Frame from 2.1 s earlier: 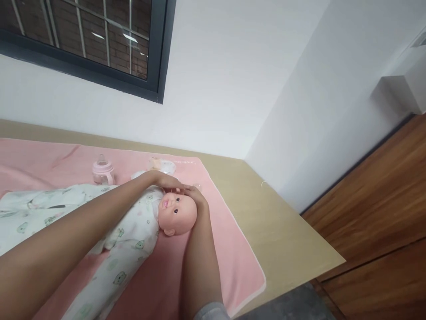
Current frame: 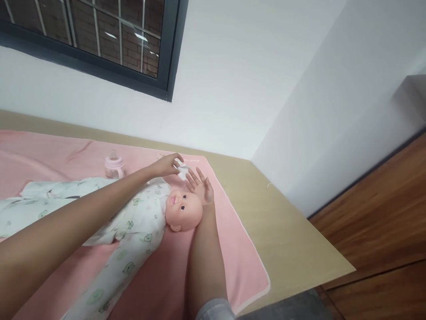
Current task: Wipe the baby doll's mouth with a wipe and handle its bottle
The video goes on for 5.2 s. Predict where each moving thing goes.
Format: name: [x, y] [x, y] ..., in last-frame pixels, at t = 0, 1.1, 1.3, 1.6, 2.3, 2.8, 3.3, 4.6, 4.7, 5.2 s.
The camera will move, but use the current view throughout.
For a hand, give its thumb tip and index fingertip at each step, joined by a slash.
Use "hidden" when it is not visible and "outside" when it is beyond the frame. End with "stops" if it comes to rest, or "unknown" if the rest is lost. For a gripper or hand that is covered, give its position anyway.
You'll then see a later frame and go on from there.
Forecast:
white folded wipe: [182, 172] [154, 203] [154, 207] [157, 208] [158, 205] [164, 202] [164, 203] [157, 206] stops
left hand: [180, 174]/[182, 165] [167, 194]/[169, 198] [168, 201]/[172, 198] [170, 203]/[171, 197] [168, 198]/[168, 191] [168, 192]/[169, 192] [172, 195]/[173, 192] [169, 196]/[167, 193] stops
right hand: [206, 176]/[196, 168] [200, 177]/[195, 171] [199, 177]/[195, 171] [197, 177]/[194, 171] stops

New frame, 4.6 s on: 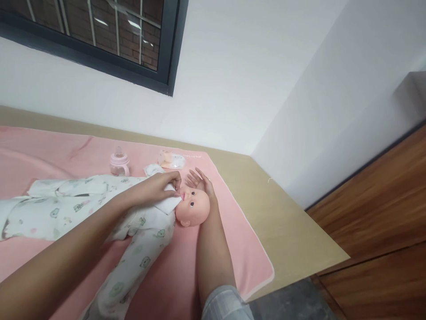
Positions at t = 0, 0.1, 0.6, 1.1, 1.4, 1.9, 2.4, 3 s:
white folded wipe: [168, 203] [168, 203] [169, 203] [173, 201] [176, 198] [177, 202] [176, 197] [169, 184]
left hand: [179, 193]/[177, 190] [179, 194]/[176, 192] [178, 194]/[176, 192] [177, 190]/[175, 189] [178, 189]/[178, 188] [183, 193]/[183, 190] [183, 188]/[182, 183] [176, 172]/[171, 163]

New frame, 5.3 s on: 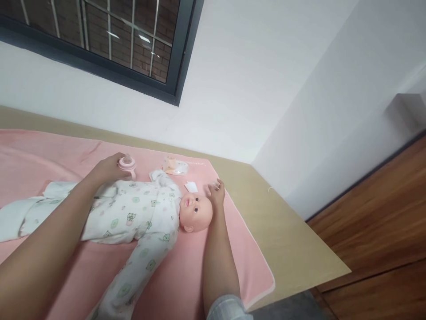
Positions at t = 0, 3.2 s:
pink baby bottle: [126, 167] [211, 184]
clear bottle cap: [217, 185] [217, 176]
right hand: [210, 185]/[217, 179] [225, 189]/[223, 189]

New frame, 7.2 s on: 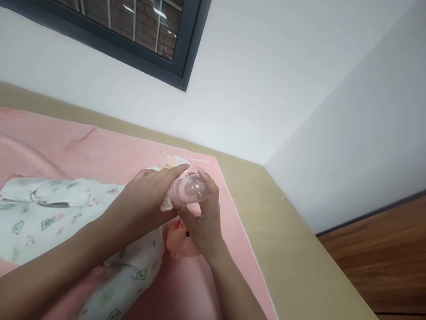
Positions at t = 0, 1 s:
pink baby bottle: [182, 191] [116, 162]
clear bottle cap: [195, 188] [211, 192]
left hand: [182, 199]/[188, 186] [114, 161]/[111, 150]
right hand: [176, 205]/[197, 172] [209, 195]/[215, 185]

